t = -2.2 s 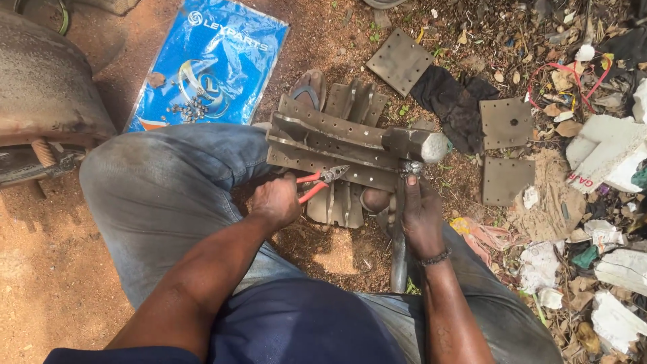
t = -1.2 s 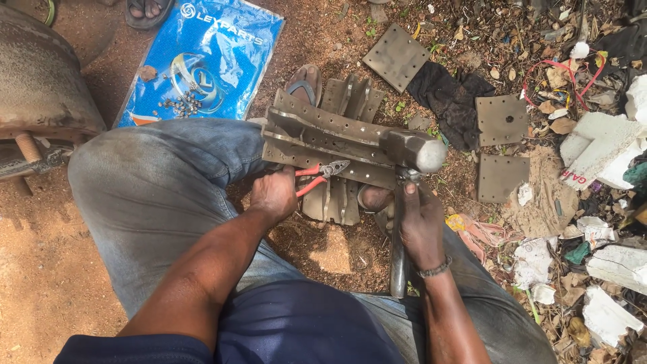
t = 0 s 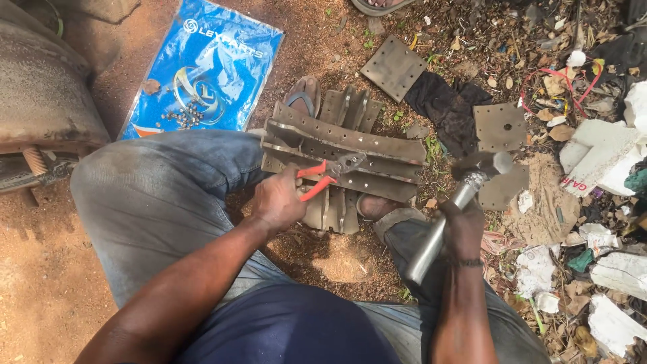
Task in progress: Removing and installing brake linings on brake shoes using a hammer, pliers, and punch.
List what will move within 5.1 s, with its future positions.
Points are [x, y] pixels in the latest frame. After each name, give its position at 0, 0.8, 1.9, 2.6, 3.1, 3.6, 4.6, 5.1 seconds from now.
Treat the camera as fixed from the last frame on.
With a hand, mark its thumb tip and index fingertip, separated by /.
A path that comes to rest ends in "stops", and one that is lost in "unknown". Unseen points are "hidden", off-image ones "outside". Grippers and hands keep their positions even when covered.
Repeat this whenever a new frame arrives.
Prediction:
red-handled pliers: [330, 171] [270, 101] [312, 101] [333, 123] [330, 126] [329, 127] [332, 131] [371, 156]
steel-handled sledge hammer: [468, 188] hidden [427, 202] [494, 165] [430, 185] [417, 175] [389, 195] [447, 195]
curved metal brake shoe: [343, 154] [351, 161] [335, 166] stops
left hand: [305, 200]/[298, 173] [285, 154]/[265, 139] [282, 141]/[270, 110] [306, 123]/[307, 103] [301, 117]/[312, 102] [295, 114]/[305, 102] [299, 122]/[310, 106] [322, 171]/[328, 155]
right hand: [441, 200]/[448, 198] [410, 193]/[416, 178] [412, 202]/[429, 194] [469, 211]/[459, 187] [417, 196]/[404, 197] [413, 187]/[395, 196] [386, 202]/[372, 218] [444, 207]/[424, 216]

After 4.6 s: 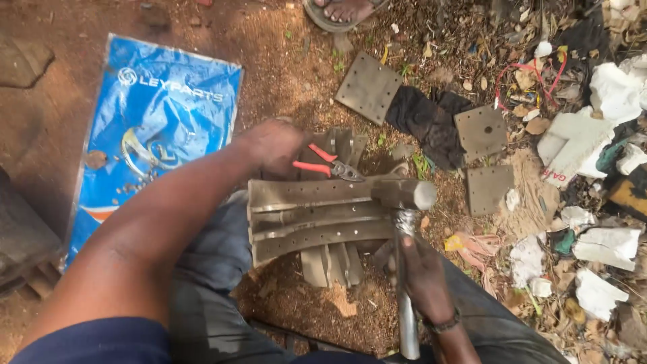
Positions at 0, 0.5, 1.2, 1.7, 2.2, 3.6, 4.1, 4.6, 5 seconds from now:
red-handled pliers: [332, 166] [384, 197] [341, 228] [345, 233] [341, 232] [371, 195] [348, 139] [246, 99] [220, 109]
steel-handled sledge hammer: [404, 224] [495, 256] [524, 298] outside [448, 270] [537, 283] [501, 212] [487, 226] [487, 226]
curved metal brake shoe: [326, 215] [326, 215] [326, 215] [326, 215] [326, 215] [326, 215] [326, 215] [357, 187] [356, 188]
left hand: [294, 163]/[301, 140] [336, 225]/[336, 201] [318, 275]/[309, 256] [320, 269]/[310, 253] [315, 270]/[306, 251] [337, 234]/[329, 209] [307, 182]/[306, 159] [281, 151]/[273, 142] [275, 155]/[271, 149]
right hand: [404, 236]/[390, 249] [475, 250]/[450, 251] [456, 247]/[445, 230] [576, 338]/[532, 281] [403, 244]/[408, 221] [474, 233]/[448, 232] [455, 202]/[457, 200] [425, 198]/[427, 193] [418, 205]/[423, 189]

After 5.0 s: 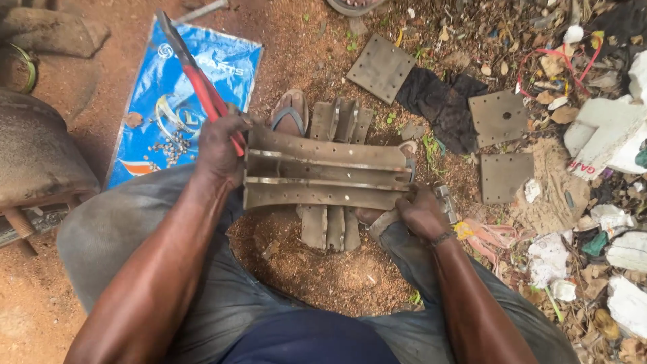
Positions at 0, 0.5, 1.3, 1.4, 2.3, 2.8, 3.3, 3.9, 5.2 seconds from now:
red-handled pliers: [196, 77] [252, 72] [362, 148] [375, 132] [334, 142] [332, 149] [329, 155] [343, 130] [325, 215]
steel-handled sledge hammer: [443, 203] [443, 203] [498, 136] [516, 126] [413, 179] [412, 179] [480, 223] [409, 182] [407, 212]
curved metal brake shoe: [328, 172] [318, 185] stops
left hand: [244, 124]/[242, 120] [267, 128]/[259, 119] [330, 188]/[323, 161] [330, 152]/[325, 127] [299, 144]/[310, 126] [303, 150]/[303, 133] [301, 150]/[308, 133] [305, 136]/[320, 123] [317, 258]/[301, 243]
right hand: [397, 202]/[406, 188] [387, 209]/[394, 197] [500, 182]/[480, 156] [499, 206]/[480, 171] [412, 187]/[395, 195] [410, 185]/[394, 195] [392, 226]/[395, 228] [405, 198]/[390, 214] [415, 229]/[398, 235]

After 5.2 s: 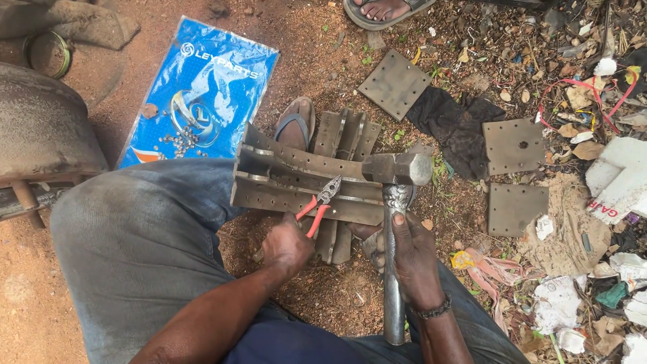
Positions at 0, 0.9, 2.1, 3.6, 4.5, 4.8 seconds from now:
red-handled pliers: [319, 201] [326, 201] [321, 216] [321, 218] [323, 226] [326, 219]
steel-handled sledge hammer: [396, 202] [480, 241] [397, 207] [379, 213] [361, 230] [398, 208]
left hand: [307, 241]/[294, 225] [307, 238]/[297, 222] [296, 249]/[293, 238] stops
right hand: [398, 216]/[385, 223] [440, 273]/[416, 261] [404, 220]/[391, 227] [381, 227]/[375, 228] [369, 245]/[371, 251] [398, 220]/[389, 224]

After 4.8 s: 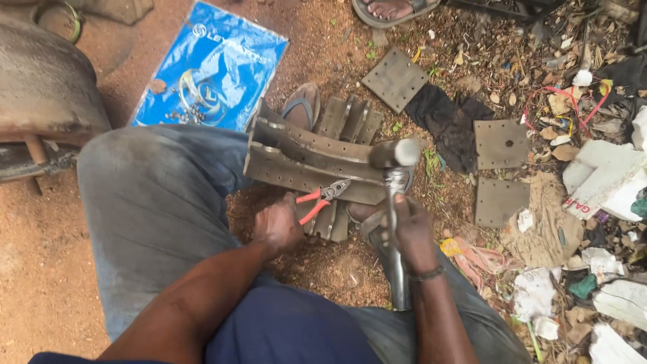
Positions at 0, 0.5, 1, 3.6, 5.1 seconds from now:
red-handled pliers: [323, 197] [341, 200] [361, 188] hidden hidden
steel-handled sledge hammer: [395, 184] [470, 216] [432, 190] stops
curved metal brake shoe: [317, 162] [317, 162] [317, 162] [330, 163] [448, 188]
left hand: [294, 221]/[289, 204] [314, 231]/[308, 207] [347, 234]/[338, 217] [292, 137]/[282, 121] [351, 178]/[360, 164]
right hand: [394, 195]/[385, 202] [446, 220]/[452, 226] [380, 197]/[390, 184] unknown

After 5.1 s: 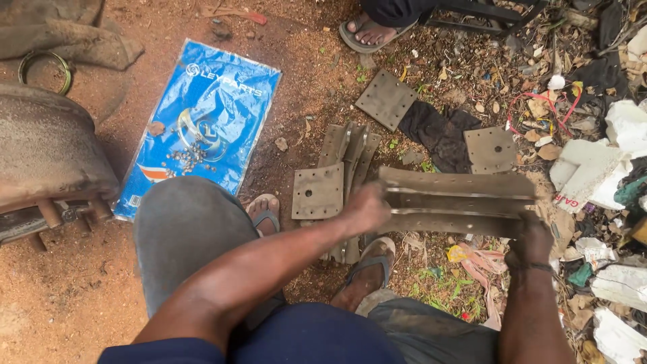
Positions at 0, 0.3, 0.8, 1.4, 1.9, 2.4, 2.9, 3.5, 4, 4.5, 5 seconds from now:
curved metal brake shoe: [457, 203] [518, 213] [514, 210] [508, 200] stops
square brake lining with large centre hole: [317, 192] [334, 184] [328, 171] [589, 159] [581, 230] [581, 230] [581, 230] [581, 230] [581, 230] hidden hidden
left hand: [371, 207]/[377, 191] [361, 211]/[348, 188] [347, 196]/[340, 194] [468, 196]/[482, 166] [331, 161]/[342, 131] [309, 176]/[314, 152] [298, 190]/[318, 152] [295, 190]/[311, 163] [311, 226]/[322, 215] [315, 232]/[326, 216] [316, 210]/[329, 190]
right hand: [513, 207]/[511, 209] [462, 205]/[467, 208] [428, 212]/[446, 208] [578, 185]/[574, 166] [398, 209]/[398, 213] [379, 202]/[387, 200] [370, 210]/[369, 205] [379, 168]/[376, 167] [334, 162]/[335, 170] [327, 178]/[326, 179] [279, 161]/[283, 141]

